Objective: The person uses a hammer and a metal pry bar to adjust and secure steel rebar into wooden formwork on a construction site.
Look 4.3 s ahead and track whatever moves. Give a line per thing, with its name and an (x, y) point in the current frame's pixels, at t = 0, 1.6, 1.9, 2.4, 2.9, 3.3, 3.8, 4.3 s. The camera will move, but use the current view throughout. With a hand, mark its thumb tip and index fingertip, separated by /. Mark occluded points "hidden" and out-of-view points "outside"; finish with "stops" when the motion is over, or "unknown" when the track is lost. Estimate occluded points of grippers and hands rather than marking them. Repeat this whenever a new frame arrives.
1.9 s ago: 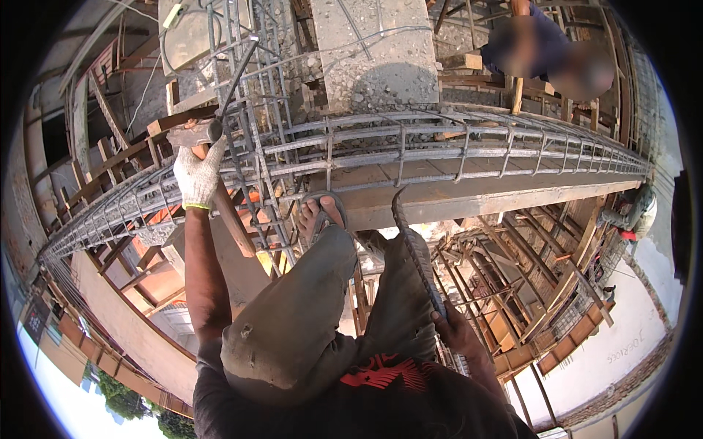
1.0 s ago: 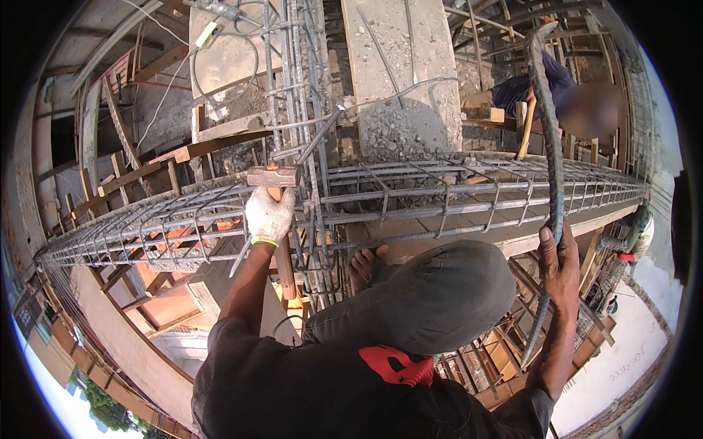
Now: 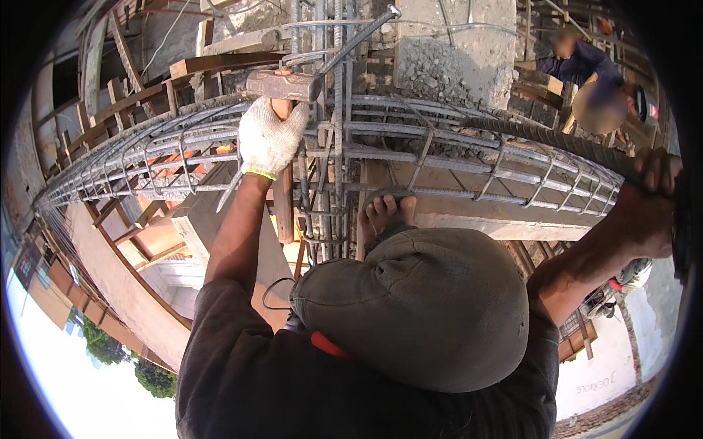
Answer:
long hooked rebar pry bar: hidden (579, 170) (564, 174) (622, 204) (560, 89) (490, 22) (481, 12) outside
short straight rebar chisel: (316, 79) (314, 68) (317, 74) (325, 81) (329, 71) (322, 79) (317, 86) (321, 98)
left hand: (302, 107)/(289, 103) (299, 104)/(284, 99) (295, 112)/(283, 106) (307, 108)/(292, 96) (310, 102)/(296, 95) (299, 113)/(288, 100) (299, 115)/(287, 104) (294, 129)/(286, 119)

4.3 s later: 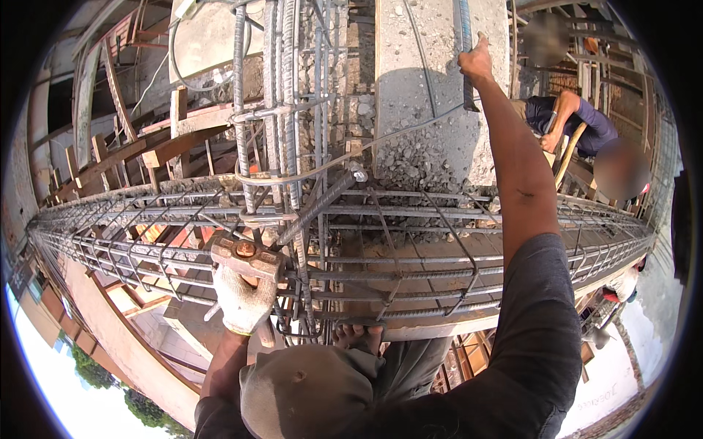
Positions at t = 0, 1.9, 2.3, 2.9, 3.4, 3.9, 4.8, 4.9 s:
sledgehammer with wooden handle: (253, 283) (237, 243) (259, 211) (260, 184) (256, 183) (246, 164) (263, 205) (261, 208)
long hooked rebar pry bar: (466, 27) (458, 120) stops
short straight rebar chisel: (291, 230) (479, 379) (450, 382) (436, 336) (450, 327) (412, 364) (414, 345) (415, 344)
left hand: (266, 268)/(258, 258) (258, 200)/(236, 177) (286, 173)/(266, 147) (288, 160)/(263, 141) (285, 150)/(266, 136) (272, 144)/(257, 120) (292, 172)/(273, 158) (291, 174)/(273, 161)
right hand: (464, 54)/(480, 33) outside (458, 402)/(450, 384) (467, 337)/(451, 335) (474, 318)/(460, 333) (412, 377)/(409, 368) (421, 367)/(430, 360) (418, 371)/(427, 364)

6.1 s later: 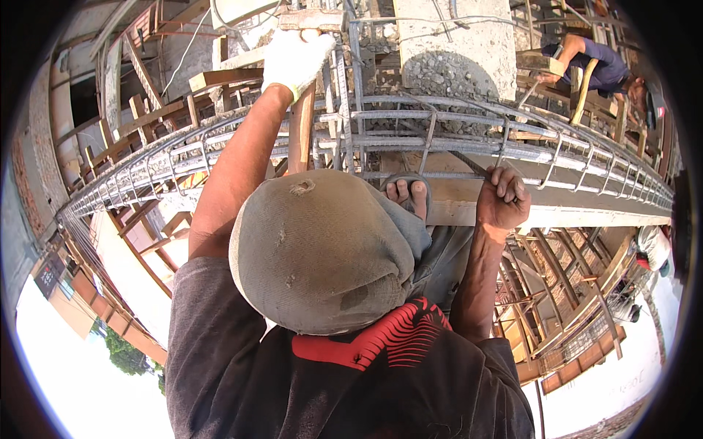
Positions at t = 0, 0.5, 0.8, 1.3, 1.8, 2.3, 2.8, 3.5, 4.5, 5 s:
sledgehammer with wooden handle: (306, 81) (299, 92) (302, 88) (300, 84) (305, 81) (309, 83) (306, 81) (298, 70) (294, 48) (290, 51)
short straight rebar chisel: (479, 170) (486, 174) (487, 179) (479, 173) (471, 177) (554, 247) (519, 239) (516, 243) (469, 224) (471, 192)
left hand: (331, 34)/(315, 40) (320, 43)/(306, 37) (326, 42)/(315, 38) (324, 38)/(320, 23) (331, 37)/(314, 40) (332, 46)/(324, 40) (330, 44)/(316, 44) (316, 37)/(303, 37) (310, 31)/(306, 32) (308, 34)/(302, 35)
right hand: (521, 187)/(512, 202) (526, 197)/(518, 210) (519, 207)/(510, 217) (514, 199)/(507, 210) (504, 197)/(501, 212) unknown

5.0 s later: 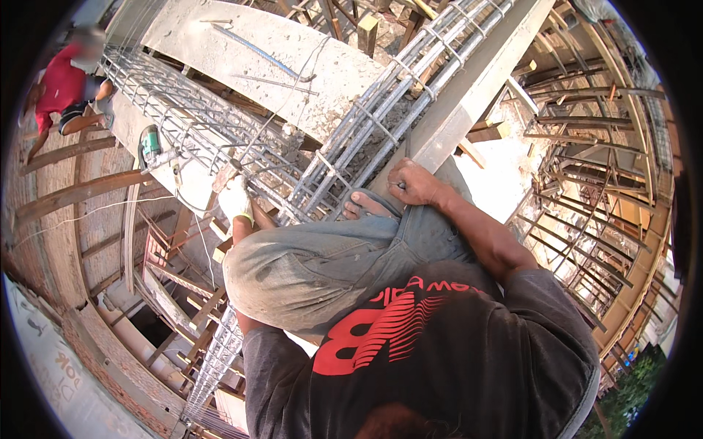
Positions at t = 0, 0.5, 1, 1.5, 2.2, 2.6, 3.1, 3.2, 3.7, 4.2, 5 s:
short straight rebar chisel: (406, 159) (410, 159) (408, 176) (407, 165) (449, 102) (449, 102) (473, 91) (460, 100) (433, 116) (435, 121) (437, 102)
right hand: (392, 189)/(397, 186) (395, 196)/(398, 198) (380, 227)/(390, 223) (380, 192)/(383, 191) (462, 94)/(468, 100) (467, 93)/(466, 93) (504, 77)/(502, 73) (486, 89)/(483, 87) (455, 110)/(457, 110) (459, 100)/(458, 104) (456, 83)/(452, 88)

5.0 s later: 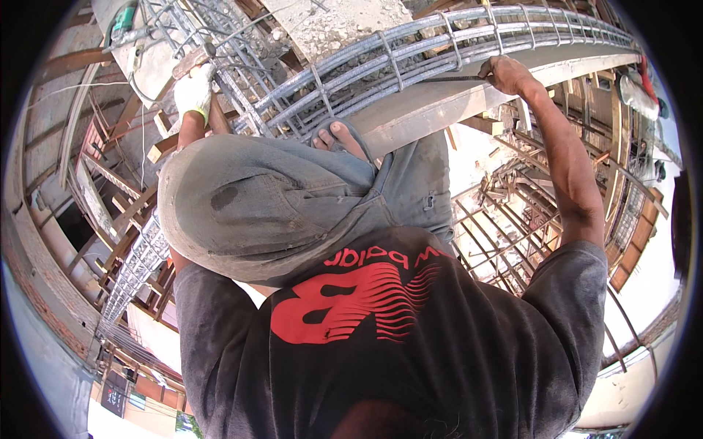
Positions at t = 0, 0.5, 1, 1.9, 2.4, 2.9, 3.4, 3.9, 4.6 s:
sledgehammer with wooden handle: (208, 94) (208, 91) (211, 88) (210, 91) (213, 87) (212, 91) (210, 88) (221, 103) (222, 123)
short straight rebar chisel: (459, 78) (455, 86) (450, 92) (475, 76) (470, 82) (489, 91) (452, 91) (414, 110) (400, 118)
right hand: (488, 73)/(480, 74) (492, 80)/(485, 82) (490, 91)/(485, 90) (500, 77)/(498, 77) (502, 82)/(499, 81) (525, 101)/(524, 97) (496, 87)/(497, 83) (449, 112)/(438, 107) (426, 117)/(422, 113)

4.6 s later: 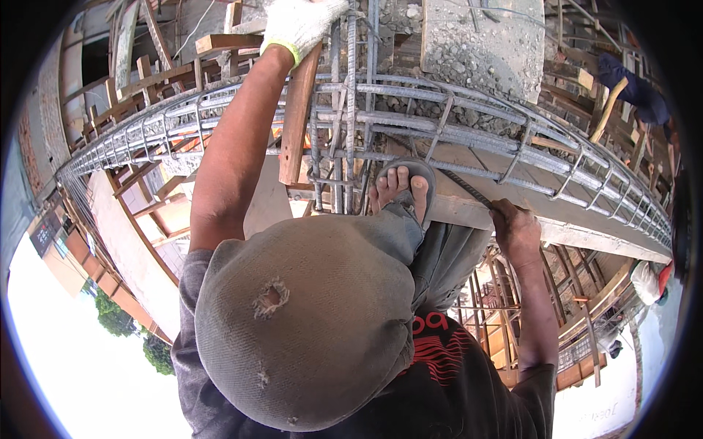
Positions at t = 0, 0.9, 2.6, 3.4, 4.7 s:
sledgehammer with wooden handle: (304, 71) (256, 83) (273, 159) (275, 148) (296, 113)
short straight rebar chisel: (475, 193) (474, 186) (506, 185) hidden hidden
left hand: outside/(338, 1) (258, 33)/(265, 33) (297, 144)/(253, 117) (304, 140)/(254, 110) (358, 128)/(346, 106)
right hand: (496, 212)/(496, 205) (483, 197)/(483, 192) (508, 183)/(515, 185) (514, 186)/(520, 185) (566, 182)/(572, 175)

